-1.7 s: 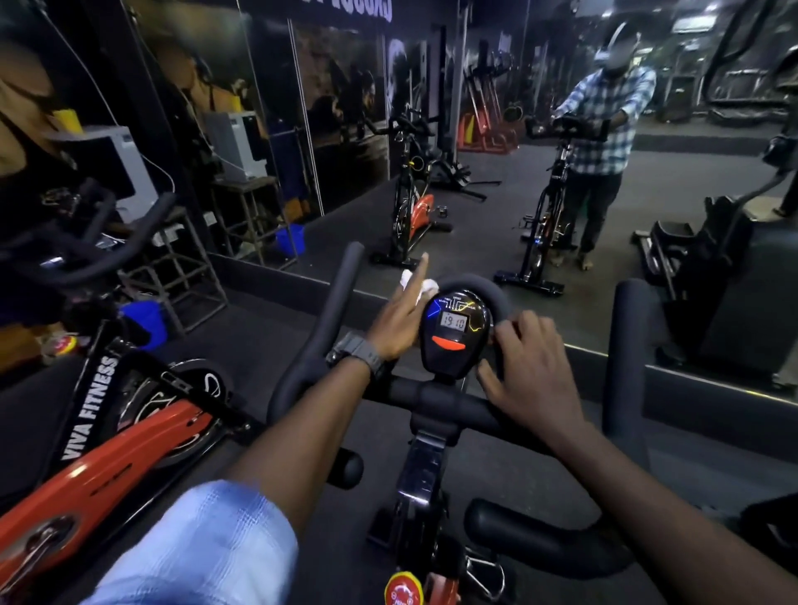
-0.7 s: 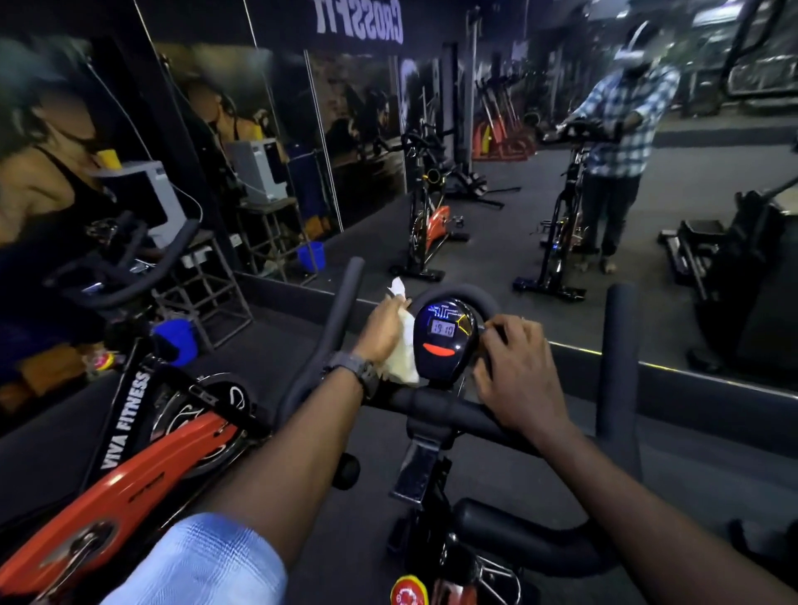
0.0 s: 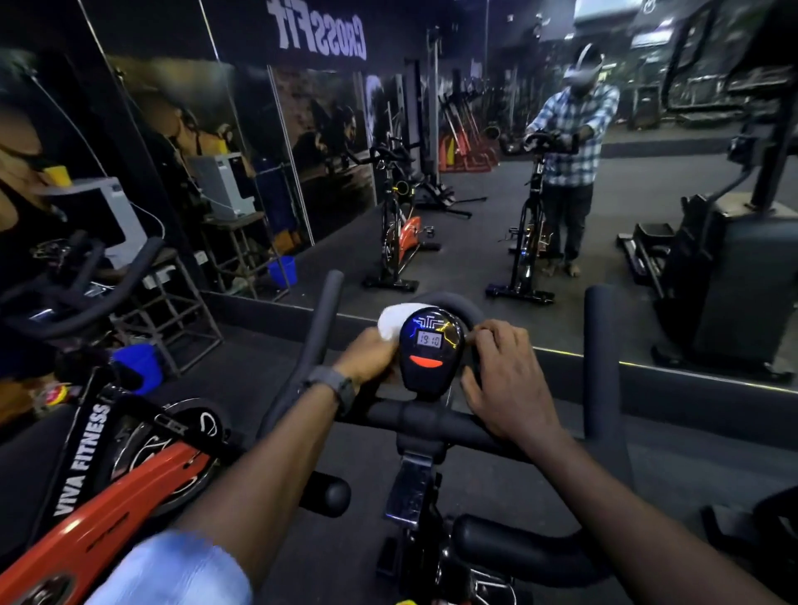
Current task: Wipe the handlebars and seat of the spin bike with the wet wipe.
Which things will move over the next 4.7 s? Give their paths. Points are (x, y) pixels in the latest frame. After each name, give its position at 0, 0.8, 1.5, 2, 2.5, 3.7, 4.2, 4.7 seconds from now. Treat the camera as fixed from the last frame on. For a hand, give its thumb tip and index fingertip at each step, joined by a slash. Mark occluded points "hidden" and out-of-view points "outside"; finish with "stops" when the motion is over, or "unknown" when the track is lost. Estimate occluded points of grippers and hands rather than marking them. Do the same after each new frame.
white wet wipe: (395, 319) (369, 316) (477, 307) (495, 336) (516, 367) (452, 333) (457, 327) (455, 370)
left hand: (415, 336)/(408, 357) (403, 289)/(419, 331) (456, 317)/(479, 312) (486, 381)/(488, 377) (530, 406)/(507, 382) (477, 290)/(449, 300) (452, 334)/(440, 321) (483, 356)/(475, 345)
right hand: (469, 371)/(475, 343) (465, 372)/(478, 328) (475, 378)/(511, 342) (505, 389)/(530, 371) (554, 369)/(559, 354) (542, 367)/(549, 352) stops

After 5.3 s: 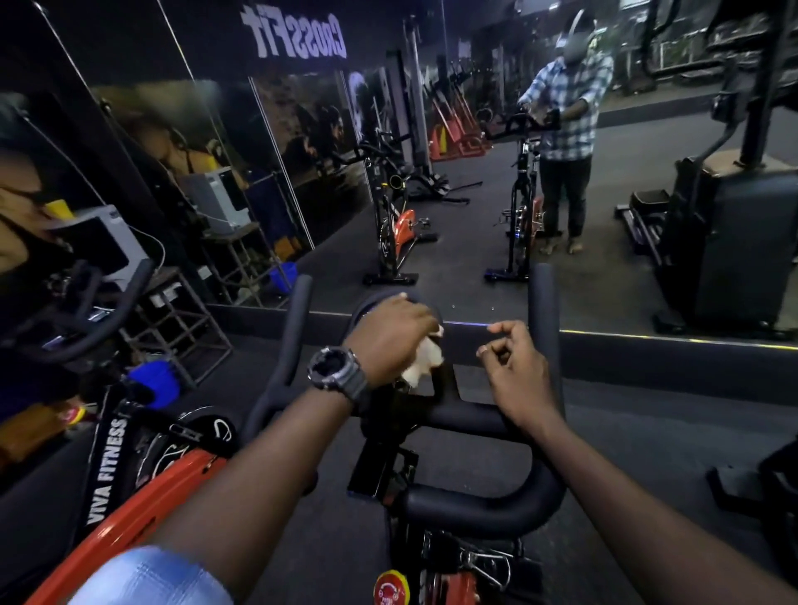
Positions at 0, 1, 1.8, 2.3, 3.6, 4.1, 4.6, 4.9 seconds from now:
white wet wipe: (423, 358) (383, 340) (417, 301) (536, 381) (557, 345) (555, 330) (577, 373) (564, 297)
left hand: (412, 337)/(434, 335) (376, 312)/(382, 339) (415, 340)/(418, 301) (534, 371)/(536, 339) (557, 327)/(553, 353) (560, 299)/(551, 309) (572, 338)/(535, 294) (557, 246)/(536, 230)
right hand: (483, 348)/(488, 334) (435, 386)/(453, 372) (437, 391)/(455, 375) (566, 385)/(570, 365) (560, 352)/(561, 347) (553, 352)/(550, 332) (570, 378)/(554, 366) (570, 382)/(554, 378)

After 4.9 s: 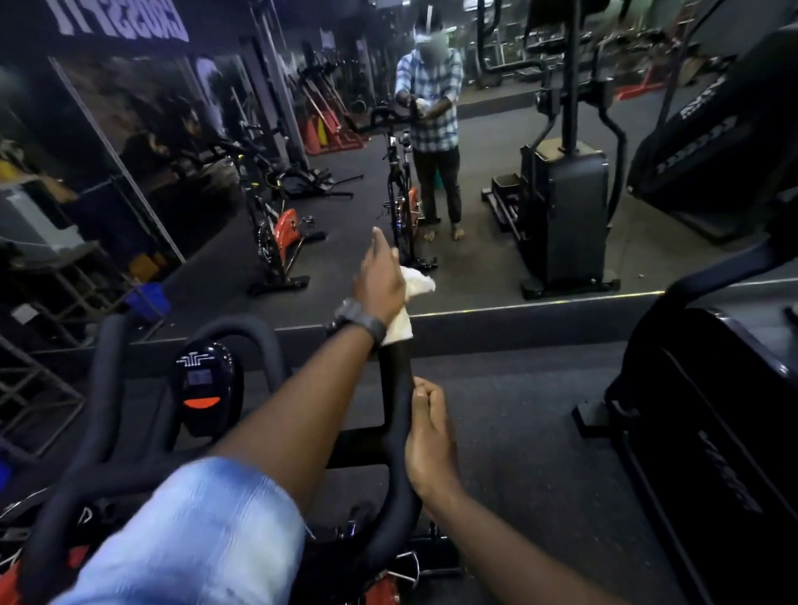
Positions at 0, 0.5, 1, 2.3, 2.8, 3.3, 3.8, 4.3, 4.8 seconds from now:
white wet wipe: (408, 298) (405, 293) (403, 288) (355, 358) (281, 451) (107, 450) (117, 454) (136, 451) (112, 461)
left hand: (391, 248)/(372, 232) (427, 358)/(413, 368) (415, 264)/(391, 284) (371, 370)/(381, 382) (268, 464)/(278, 449) (76, 465)/(92, 441) (123, 470)/(92, 431) (150, 459)/(110, 429) (88, 491)/(92, 471)
right hand: (419, 387)/(406, 384) (417, 390)/(406, 392) (418, 392)/(406, 388) (356, 379)/(344, 353) (278, 427)/(286, 401) (199, 495)/(213, 467) (199, 485)/(214, 458) (201, 485)/(217, 461) (136, 504)/(150, 488)

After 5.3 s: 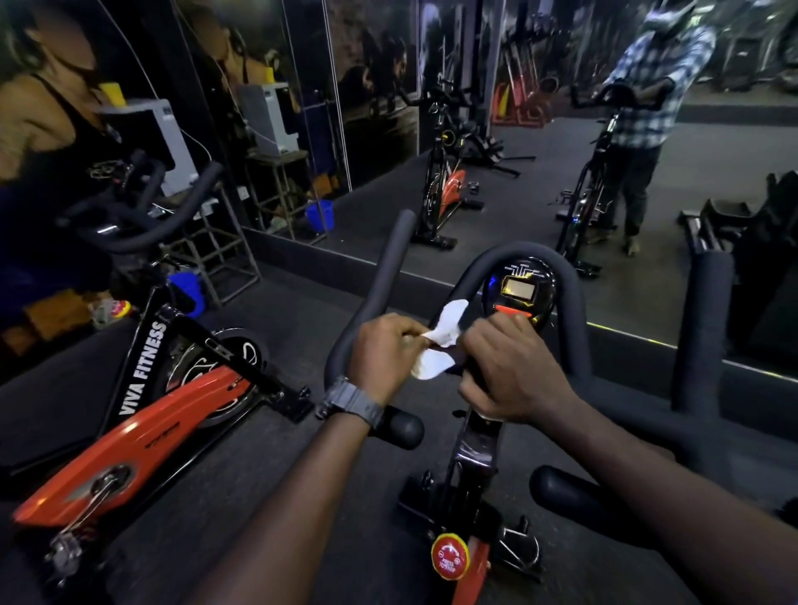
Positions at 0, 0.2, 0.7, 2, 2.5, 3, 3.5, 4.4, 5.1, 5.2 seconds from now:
white wet wipe: (439, 341) (466, 343) (431, 345) (346, 321) (351, 341) (361, 359) (353, 349) (349, 360) (355, 369) (352, 380)
left hand: (426, 340)/(428, 334) (453, 359)/(468, 352) (411, 342)/(416, 338) (335, 345)/(347, 333) (348, 357)/(350, 335) (361, 369)/(344, 375) (360, 372)/(354, 370) (359, 389)/(352, 399) (333, 371)/(334, 353) (338, 393)/(341, 364)
right hand: (469, 370)/(477, 351) (469, 377)/(482, 367) (471, 380)/(480, 368) (392, 358)/(398, 337) (393, 358)/(399, 338) (389, 356)/(397, 336) stops

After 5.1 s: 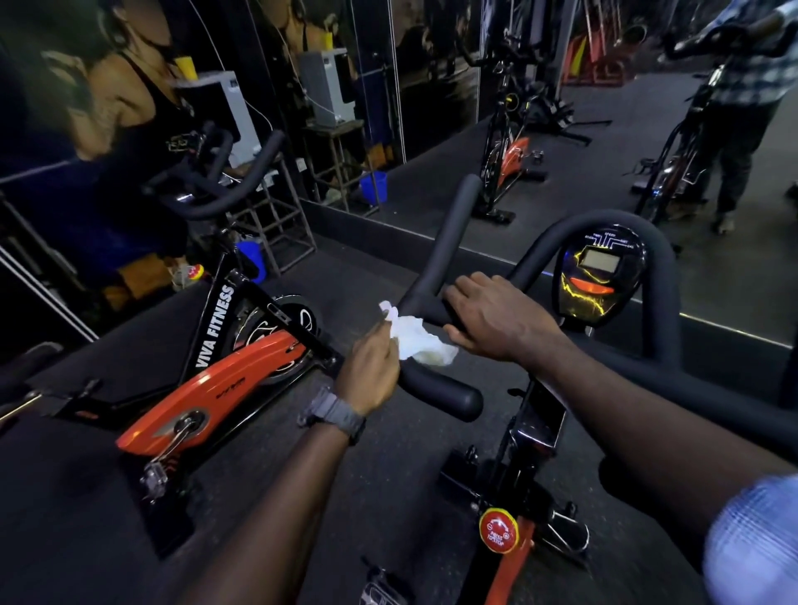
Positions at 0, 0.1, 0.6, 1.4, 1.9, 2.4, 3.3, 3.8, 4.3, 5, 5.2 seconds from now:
white wet wipe: (414, 338) (411, 348) (505, 419) (383, 335) (439, 251) (442, 237) (486, 170) (474, 213) (462, 259) (389, 328) (366, 349)
left hand: (393, 338)/(392, 321) (398, 360)/(400, 331) (486, 393)/(482, 400) (376, 334)/(376, 333) (440, 252)/(434, 259) (454, 242)/(435, 242) (488, 170)/(483, 186) (465, 167)/(477, 209) (472, 218)/(462, 253) (398, 293)/(423, 328) (384, 325)/(407, 338)

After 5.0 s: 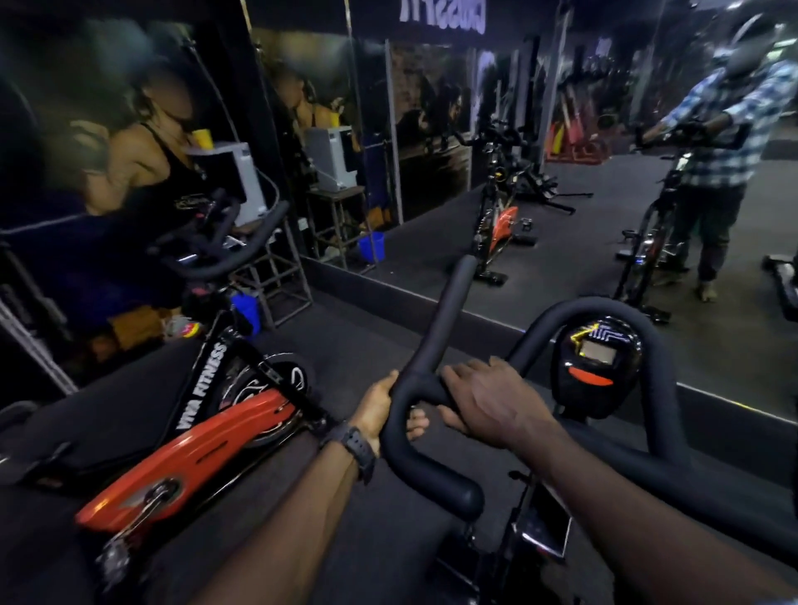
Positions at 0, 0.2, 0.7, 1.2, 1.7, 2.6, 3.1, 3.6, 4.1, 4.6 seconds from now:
white wet wipe: (387, 406) (363, 429) (407, 507) outside hidden hidden hidden outside outside outside
left hand: (398, 369)/(421, 406) (382, 404)/(405, 418) (418, 479)/(431, 471) outside unknown
right hand: (439, 408)/(453, 388) (443, 410)/(458, 392) (439, 431)/(440, 391) outside unknown

